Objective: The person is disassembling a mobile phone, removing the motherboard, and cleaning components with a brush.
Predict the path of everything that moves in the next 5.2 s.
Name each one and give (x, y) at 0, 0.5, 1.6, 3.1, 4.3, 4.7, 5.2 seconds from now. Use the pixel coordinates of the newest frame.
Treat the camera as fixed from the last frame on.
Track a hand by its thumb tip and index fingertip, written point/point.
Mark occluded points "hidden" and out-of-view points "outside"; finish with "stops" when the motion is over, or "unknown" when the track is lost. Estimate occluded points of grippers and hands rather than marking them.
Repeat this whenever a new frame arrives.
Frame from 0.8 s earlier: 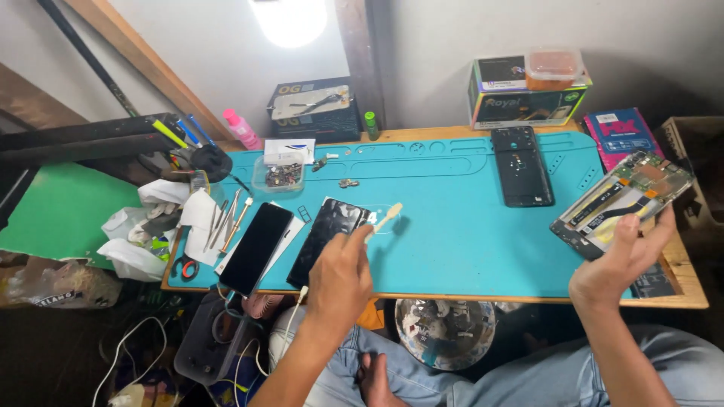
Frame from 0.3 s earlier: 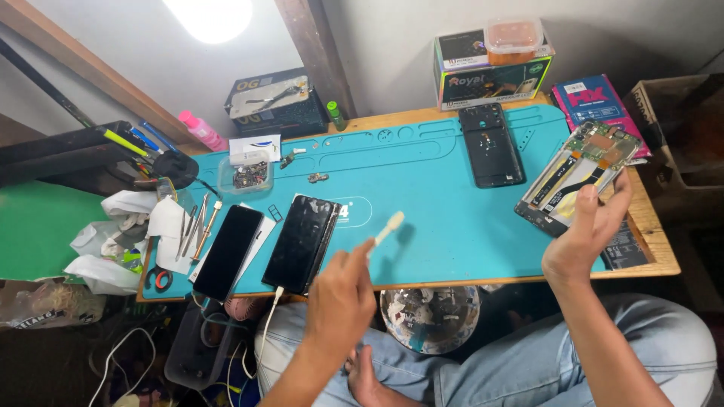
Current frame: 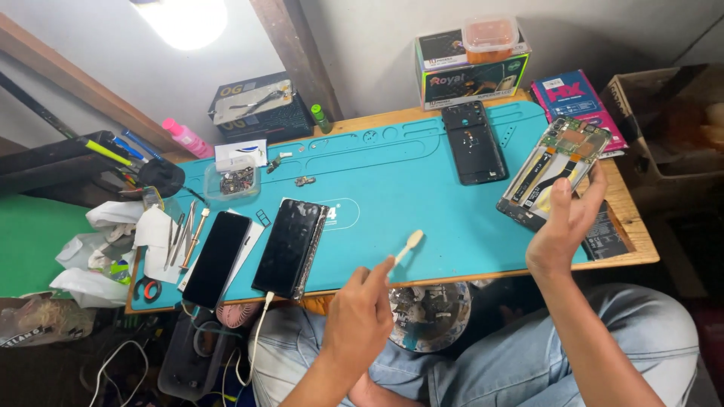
cream toothbrush: (399, 256) (403, 231) (416, 189) (390, 212) (464, 283) (397, 261) (413, 287)
opened phone with exposed circuit board: (554, 173) (553, 174) (551, 171) (546, 174) (545, 178) stops
left hand: (378, 279)/(388, 254) (381, 246)/(395, 222) (401, 202)/(419, 190) (377, 225)/(394, 213) (440, 326)/(457, 282) (385, 287)/(396, 262) (389, 303)/(409, 285)
right hand: (565, 181)/(591, 156) (564, 181)/(591, 158) (573, 179)/(592, 157) (565, 177)/(583, 154) (563, 182)/(582, 158) (561, 183)/(578, 159) (559, 183)/(574, 159)

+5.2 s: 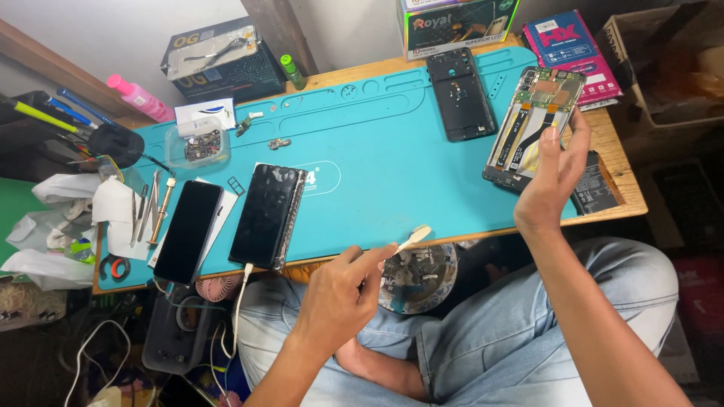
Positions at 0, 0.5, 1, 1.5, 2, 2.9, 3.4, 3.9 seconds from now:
cream toothbrush: (398, 249) (389, 241) (355, 233) (366, 237) (396, 256) (395, 264) (390, 265) (373, 269)
left hand: (374, 267)/(395, 247) (369, 262)/(385, 239) (344, 260)/(352, 234) (352, 265)/(362, 239) (374, 276)/(390, 253) (373, 290)/(391, 261) (372, 295)/(385, 263) (364, 299)/(372, 272)

